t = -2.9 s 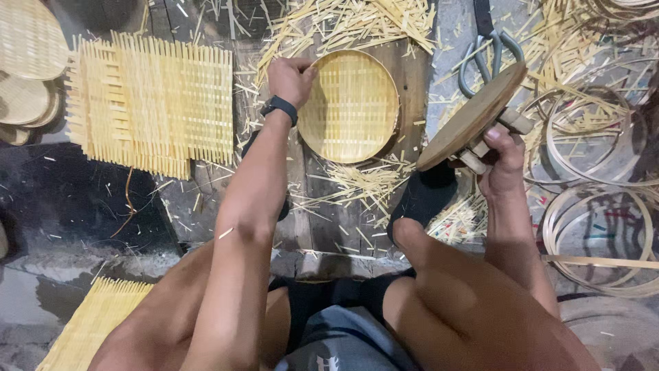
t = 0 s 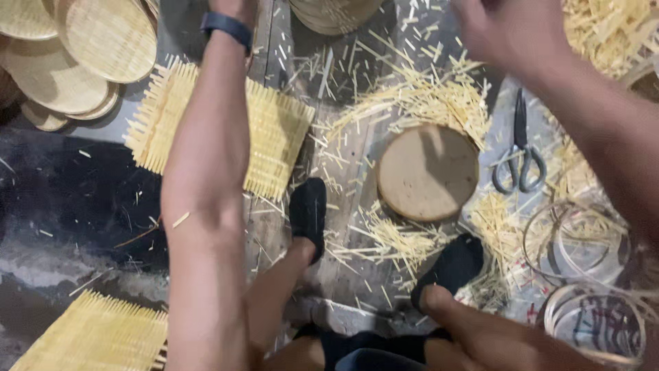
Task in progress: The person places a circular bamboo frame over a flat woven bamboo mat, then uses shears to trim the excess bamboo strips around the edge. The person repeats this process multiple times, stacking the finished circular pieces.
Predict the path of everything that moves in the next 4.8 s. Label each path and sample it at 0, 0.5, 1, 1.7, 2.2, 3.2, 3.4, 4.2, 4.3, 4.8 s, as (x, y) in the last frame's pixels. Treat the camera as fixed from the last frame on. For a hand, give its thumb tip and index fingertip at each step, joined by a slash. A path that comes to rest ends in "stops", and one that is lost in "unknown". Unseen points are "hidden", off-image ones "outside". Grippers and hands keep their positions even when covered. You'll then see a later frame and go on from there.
woven bamboo mat: (250, 134) (250, 134) (250, 134) (231, 106) (425, 158) (407, 149) stops
thin bamboo ring: hidden hidden hidden hidden (605, 222) (605, 222) (602, 231) (501, 161) (468, 146) (431, 143)

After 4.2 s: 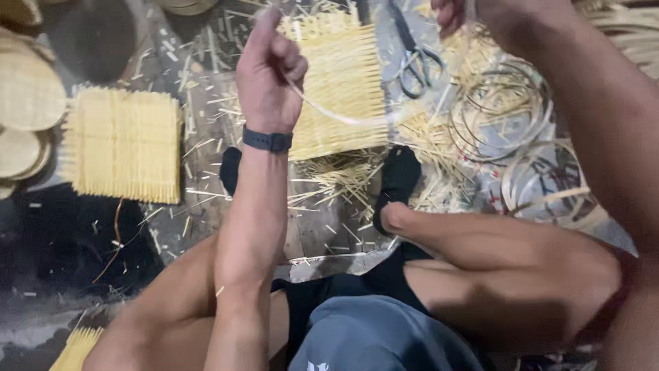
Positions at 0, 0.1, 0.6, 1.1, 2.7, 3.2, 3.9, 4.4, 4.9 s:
woven bamboo mat: (332, 91) (332, 91) (332, 91) (332, 91) (337, 86) (341, 84) (342, 84) (337, 87) (326, 107)
thin bamboo ring: (376, 46) (348, 48) (332, 68) (329, 97) (337, 98) (340, 94) (338, 97) (335, 108) (324, 113)
left hand: (274, 26)/(295, 17) (247, 41)/(266, 34) (256, 57)/(264, 73) (279, 102)/(275, 98) unknown
right hand: outside outside/(416, 13) (391, 12)/(378, 32) (370, 80)/(372, 71) (316, 145)/(316, 95) (317, 152)/(311, 109) (321, 151)/(312, 113) (326, 123)/(323, 90) (339, 45)/(347, 66)

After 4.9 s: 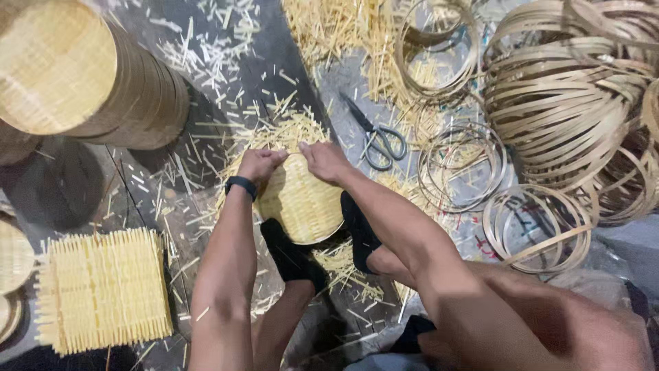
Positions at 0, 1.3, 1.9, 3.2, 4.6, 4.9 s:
round wooden mold with handle: hidden (299, 201) (314, 221) (307, 220) (319, 221) (316, 223)
woven bamboo mat: (302, 196) (318, 202) (316, 222) stops
thin bamboo ring: (302, 198) (307, 203) (318, 221) (308, 223) (318, 224) (315, 225)
large metal shears: (375, 134) (375, 134) (375, 134) (389, 192) (355, 188) (349, 191)
left hand: (286, 154)/(283, 160) (296, 243)/(292, 235) (259, 258)/(256, 248) (333, 218)/(279, 210) (339, 245)/(313, 200) (338, 224)/(301, 203)
right hand: (301, 145)/(312, 158) (403, 210)/(412, 193) (297, 238)/(310, 188) (393, 215)/(406, 206) (369, 198)/(375, 179) (361, 198)/(371, 178)

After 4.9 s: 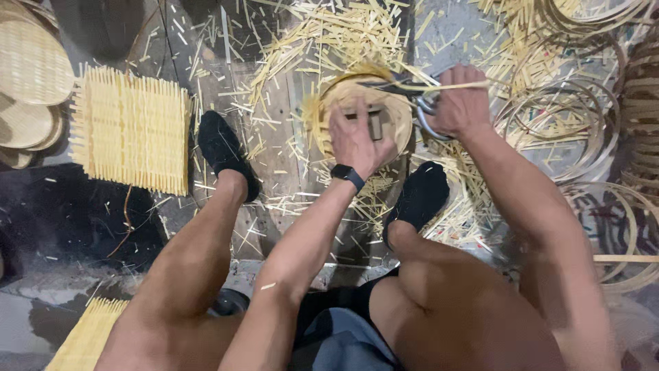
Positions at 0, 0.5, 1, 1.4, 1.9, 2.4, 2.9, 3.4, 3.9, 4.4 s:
round wooden mold with handle: (364, 120) (365, 119) (364, 122) (365, 122) (362, 129) (361, 126) (362, 129) (359, 131) (365, 131) (378, 137)
woven bamboo mat: (360, 121) (362, 121) (362, 122) (362, 123) (361, 129) (360, 126) (361, 130) (358, 132) (363, 132) (378, 138)
thin bamboo ring: (362, 121) (364, 121) (363, 122) (363, 122) (361, 129) (360, 126) (361, 130) (358, 132) (363, 132) (378, 137)
large metal shears: (417, 93) (423, 88) (423, 87) (426, 87) (412, 93) (404, 91) (424, 103) (420, 100) (491, 55) (487, 45)
left hand: (389, 129)/(355, 89) (378, 149)/(378, 95) (389, 135)/(360, 96) (386, 142)/(374, 114) (379, 161)/(384, 126) (385, 132)/(326, 104) (379, 154)/(354, 93) (370, 169)/(373, 101) (367, 134)/(353, 84) (376, 93)/(376, 84)
right hand: (428, 106)/(452, 84) (442, 100)/(457, 92) (438, 98)/(457, 84) (447, 90)/(465, 82) (429, 101)/(449, 80) (424, 103)/(442, 96) (442, 109)/(445, 85) (427, 109)/(449, 94) (482, 42)/(529, 27) (418, 123)/(423, 123)

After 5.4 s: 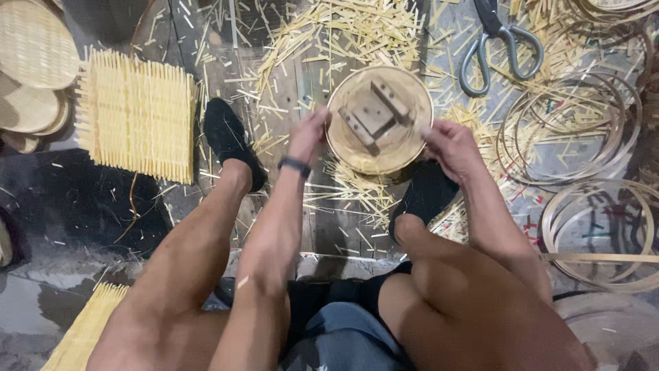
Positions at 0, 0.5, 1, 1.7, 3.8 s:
round wooden mold with handle: (378, 118) (380, 108) (371, 111) (402, 107) (398, 132)
woven bamboo mat: (378, 121) (380, 108) (370, 112) (363, 81) hidden
thin bamboo ring: (378, 121) (380, 108) (370, 112) (367, 84) hidden
left hand: (327, 115)/(334, 114) (356, 146)/(356, 149) (344, 151)/(344, 147) (320, 81)/(327, 80) outside
right hand: (421, 133)/(417, 133) (409, 136)/(405, 137) (405, 132)/(423, 122) (443, 107)/(400, 102) (436, 137)/(407, 122)

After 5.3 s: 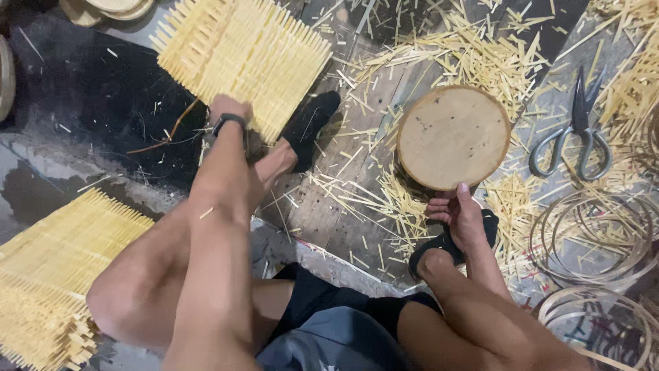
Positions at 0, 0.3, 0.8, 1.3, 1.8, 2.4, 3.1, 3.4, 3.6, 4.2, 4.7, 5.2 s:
round wooden mold with handle: (453, 137) (457, 140) (482, 141) hidden hidden hidden hidden hidden hidden hidden hidden hidden
woven bamboo mat: (250, 64) (251, 59) (389, 77) (455, 141) (451, 136) (451, 136) (451, 136) (451, 136) (451, 136) (451, 136) (451, 136) (464, 136)
thin bamboo ring: hidden hidden hidden (614, 231) (632, 236) outside (474, 138) (455, 137) (455, 137) (451, 141) (453, 141) (463, 141)
left hand: (242, 99)/(232, 102) (218, 80)/(213, 84) (305, 52)/(295, 44) (391, 120)/(380, 103) (387, 103)/(362, 77) (492, 113)/(522, 115) (419, 72)/(415, 80) (402, 106)/(406, 88) (402, 107)/(399, 97) (404, 106)/(396, 104) (403, 109)/(397, 106) unknown
right hand: (465, 185)/(439, 192) (466, 186)/(440, 194) (526, 179)/(503, 173) (489, 162)/(493, 161) (560, 218)/(573, 221) (639, 232)/(626, 209) (550, 139)/(545, 138) (507, 146)/(512, 142) (505, 147)/(508, 142) (502, 147)/(507, 144) (504, 150)/(510, 147) (392, 182)/(417, 144)

